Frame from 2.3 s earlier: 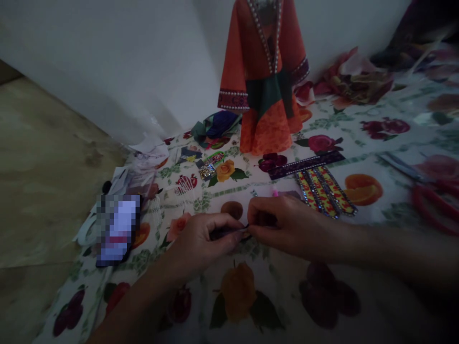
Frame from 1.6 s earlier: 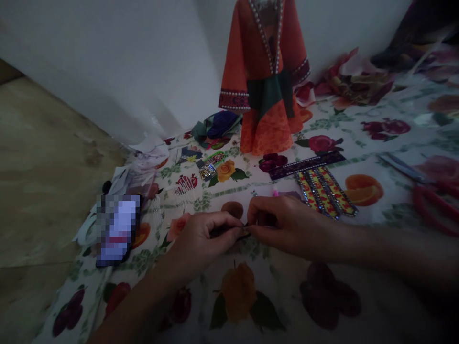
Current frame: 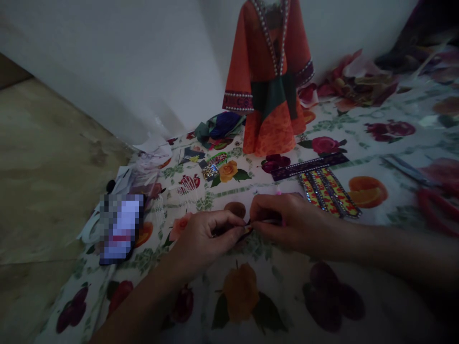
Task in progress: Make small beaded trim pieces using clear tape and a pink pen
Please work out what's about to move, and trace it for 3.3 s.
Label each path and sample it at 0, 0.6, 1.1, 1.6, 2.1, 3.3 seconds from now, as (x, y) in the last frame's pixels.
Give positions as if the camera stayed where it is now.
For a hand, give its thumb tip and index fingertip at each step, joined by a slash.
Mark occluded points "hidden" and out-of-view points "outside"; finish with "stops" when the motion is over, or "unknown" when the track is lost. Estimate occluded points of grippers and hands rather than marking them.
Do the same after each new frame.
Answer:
right hand: (260, 225)/(259, 229) (260, 229)/(261, 233) (260, 229)/(256, 226) (259, 228)/(257, 230) (259, 227)/(254, 220) (262, 229)/(255, 221)

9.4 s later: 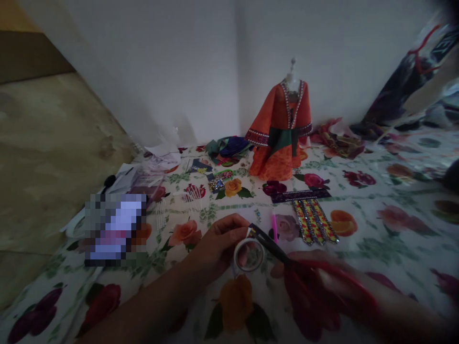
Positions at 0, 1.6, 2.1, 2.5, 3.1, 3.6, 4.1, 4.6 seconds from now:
red-handled scissors: (305, 274) (293, 266) (348, 210) (361, 211) (385, 212) stops
small roll of tape: (249, 255) (250, 247) (250, 243) (250, 244) (250, 242) (281, 233) (243, 221) (214, 212)
yellow and red patterned trim strip: (248, 234) (251, 227) (252, 225) (252, 223) (252, 228) (250, 245) (263, 275) hidden
left hand: (247, 230)/(247, 231) (254, 225)/(251, 227) (253, 226)/(249, 226) (253, 225)/(250, 226) (252, 225)/(249, 230) (257, 232)/(247, 242) (270, 268)/(263, 271) (276, 305)/(271, 296)
right hand: (313, 275)/(312, 320) (299, 265)/(296, 295) (347, 217)/(349, 194) unknown

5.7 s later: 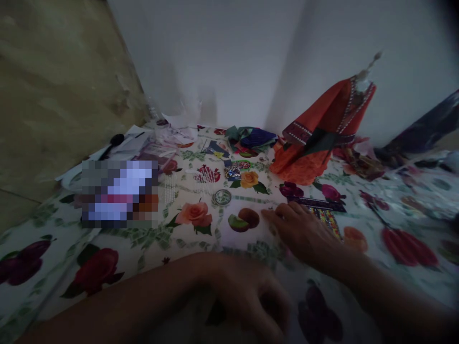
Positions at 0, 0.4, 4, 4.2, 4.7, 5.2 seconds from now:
yellow and red patterned trim strip: hidden hidden (289, 270) (288, 267) (283, 262) (283, 265)
left hand: outside (295, 308)/(293, 304) (277, 279)/(274, 283) (274, 272)/(271, 278) (270, 264)/(265, 271) (274, 265)/(272, 272)
right hand: (284, 227)/(263, 216) (279, 213)/(281, 215) unknown

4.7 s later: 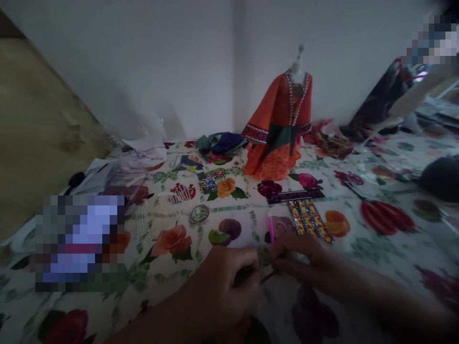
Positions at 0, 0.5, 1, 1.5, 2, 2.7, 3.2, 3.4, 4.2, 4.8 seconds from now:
yellow and red patterned trim strip: (266, 274) (267, 276) (267, 268) (268, 259) (270, 254) (269, 247) (264, 273) (267, 272) stops
left hand: (253, 279)/(247, 290) (258, 279)/(257, 288) (263, 282)/(262, 285) (251, 262)/(252, 266) (252, 254)/(248, 262) (250, 249)/(247, 258) (260, 265)/(256, 281) (265, 263)/(260, 283) (262, 263)/(256, 276) (262, 264)/(255, 275)
right hand: (276, 264)/(274, 270) (274, 273)/(271, 278) (274, 272)/(274, 287) (283, 248)/(287, 259) (286, 239)/(295, 254) (287, 234)/(295, 247) (275, 273)/(265, 258) (270, 267)/(271, 273) (274, 261)/(280, 271) (271, 268)/(275, 276)

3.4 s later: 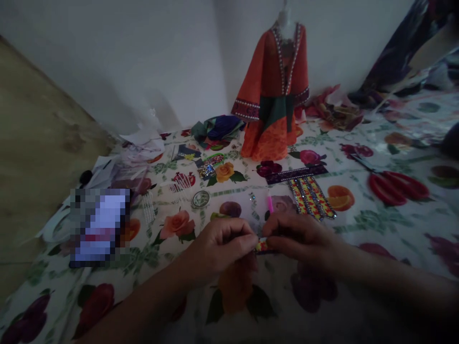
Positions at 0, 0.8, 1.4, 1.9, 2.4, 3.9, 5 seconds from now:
yellow and red patterned trim strip: (262, 246) (264, 242) (263, 245) (253, 225) (250, 223) (267, 227) (265, 231)
left hand: (259, 237)/(255, 255) (257, 238)/(251, 250) (256, 239)/(250, 249) (235, 219)/(231, 229) (228, 215)/(225, 225) (268, 242)/(263, 234) (258, 245)/(244, 257)
right hand: (265, 241)/(267, 247) (268, 235)/(275, 244) (266, 242)/(271, 249) (274, 218)/(279, 228) (278, 218)/(268, 221) (269, 234)/(273, 235) (270, 235)/(274, 237)

